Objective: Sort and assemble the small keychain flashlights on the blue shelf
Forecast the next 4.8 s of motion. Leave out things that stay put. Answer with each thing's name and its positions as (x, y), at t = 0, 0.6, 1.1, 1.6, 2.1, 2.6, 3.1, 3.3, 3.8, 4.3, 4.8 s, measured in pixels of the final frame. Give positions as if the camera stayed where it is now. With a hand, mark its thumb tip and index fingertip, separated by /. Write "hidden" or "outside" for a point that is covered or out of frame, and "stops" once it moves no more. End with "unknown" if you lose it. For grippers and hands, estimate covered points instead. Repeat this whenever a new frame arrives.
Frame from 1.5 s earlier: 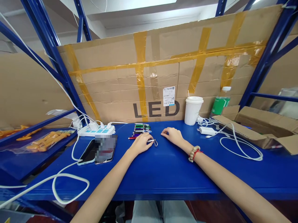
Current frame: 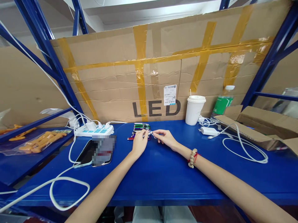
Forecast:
silver keychain flashlight: (148, 133) (148, 136) (147, 132) (148, 135) (150, 135) (151, 135) (150, 136) (156, 144) (153, 139) (152, 134) (153, 133)
silver carabiner clip: (151, 133) (154, 132) (153, 132) (153, 134) (153, 133) (154, 130) (154, 131) (159, 127) (165, 129) stops
left hand: (148, 131)/(149, 134) (152, 134)/(152, 136) (149, 131)/(149, 133) (151, 134)/(153, 137) (152, 134)/(154, 136) (153, 134)/(155, 134) (154, 136)/(157, 136) (160, 142)/(161, 143) (156, 139)/(155, 137) (153, 136)/(153, 134) (153, 136)/(155, 137)
right hand: (153, 134)/(151, 134) (155, 131)/(155, 131) (154, 134)/(156, 134) (152, 137)/(150, 137) (154, 136)/(154, 140) (156, 132)/(154, 133) (156, 132)/(152, 131) (160, 129)/(157, 127) (166, 128)/(165, 127) (153, 131)/(153, 135) (153, 131)/(153, 134)

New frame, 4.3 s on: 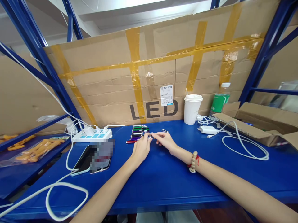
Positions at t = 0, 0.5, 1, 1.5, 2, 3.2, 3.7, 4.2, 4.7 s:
silver keychain flashlight: (150, 136) (152, 135) (149, 140) (163, 131) (157, 130) (171, 132) (172, 128) hidden hidden
left hand: (151, 139)/(151, 136) (151, 138)/(153, 139) (152, 138)/(154, 141) (152, 137)/(152, 142) (152, 138)/(151, 131) (150, 139)/(152, 136) (149, 140)/(152, 138) (142, 137)/(137, 133) (111, 137)/(100, 137)
right hand: (151, 134)/(151, 137) (151, 134)/(151, 137) (163, 129)/(163, 131) (161, 133)/(161, 132) (156, 133)/(157, 135) (171, 135)/(172, 132) (170, 128)/(172, 129) (167, 128)/(171, 132) (166, 129)/(169, 133)

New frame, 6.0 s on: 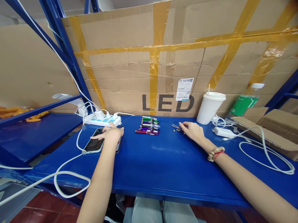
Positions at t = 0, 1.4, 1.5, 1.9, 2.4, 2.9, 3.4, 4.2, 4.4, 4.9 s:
red keychain flashlight: (141, 132) hidden hidden (160, 135) (160, 133) (158, 132) (160, 134) (159, 133) (160, 133) (162, 133)
red carabiner clip: (152, 134) hidden hidden hidden (161, 133) (163, 132) (162, 133) (161, 130) (162, 129) (165, 129)
left hand: (122, 127)/(109, 124) (155, 136)/(153, 132) (157, 136)/(154, 134) (161, 134)/(160, 136) (161, 132)/(160, 134) (162, 129)/(161, 136) (160, 130)/(161, 136) (159, 129)/(158, 134) (161, 129)/(161, 135) (162, 133)/(164, 132)
right hand: (180, 123)/(182, 129) (175, 125)/(175, 129) (170, 129)/(170, 132) (164, 137)/(162, 136) (174, 125)/(176, 128) (173, 125)/(171, 125) (163, 135)/(158, 130) (166, 131)/(162, 129) (166, 130)/(163, 128) (167, 126)/(163, 126)

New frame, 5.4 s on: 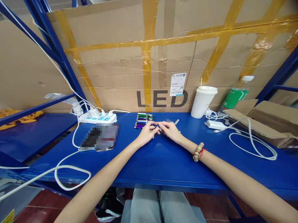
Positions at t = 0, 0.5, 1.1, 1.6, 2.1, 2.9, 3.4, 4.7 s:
red carabiner clip: (159, 127) (155, 126) (155, 127) (156, 129) (158, 126) (158, 128) (158, 127) (167, 122)
left hand: (160, 128)/(158, 125) (155, 123)/(156, 123) (153, 122)/(152, 129) (153, 123)/(153, 131) (153, 122)/(154, 129) (155, 125)/(155, 127) (156, 125)/(156, 129) (156, 124)/(154, 125)
right hand: (158, 123)/(156, 129) (156, 127)/(152, 129) (159, 124)/(158, 125) (170, 123)/(175, 127) (166, 121)/(166, 124) (157, 130)/(156, 132) (158, 129)/(158, 132) (170, 120)/(167, 116)

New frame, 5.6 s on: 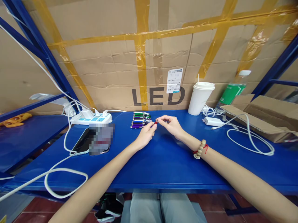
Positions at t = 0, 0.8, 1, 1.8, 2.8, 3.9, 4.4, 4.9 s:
red keychain flashlight: (154, 124) (153, 122) (153, 123) (169, 118) (175, 119) stops
purple keychain flashlight: (136, 127) (136, 127) (136, 127) (136, 127) (140, 126) (152, 125) (151, 126) (150, 127)
left hand: (158, 123)/(156, 129) (157, 122)/(156, 127) (156, 123)/(156, 126) (153, 124)/(151, 119) (136, 128)/(137, 124) (153, 125)/(154, 126) (154, 124)/(157, 126) (155, 125)/(157, 129)
right hand: (157, 119)/(156, 121) (166, 115)/(166, 117) (167, 120)/(168, 122) (168, 120)/(167, 119) (179, 119)/(171, 117) (157, 122)/(154, 124) stops

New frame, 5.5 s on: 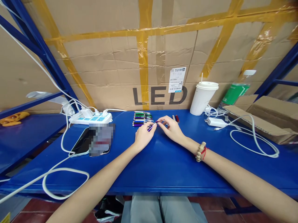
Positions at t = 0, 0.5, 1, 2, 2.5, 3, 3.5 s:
purple keychain flashlight: (152, 127) (149, 124) (148, 126) (153, 127) (152, 126) (157, 124) (161, 127)
right hand: (159, 123)/(158, 123) (158, 125)/(159, 123) (155, 128)/(154, 122) (158, 126)/(156, 130) (157, 125)/(157, 129) (161, 122)/(155, 121) (163, 119)/(156, 116)

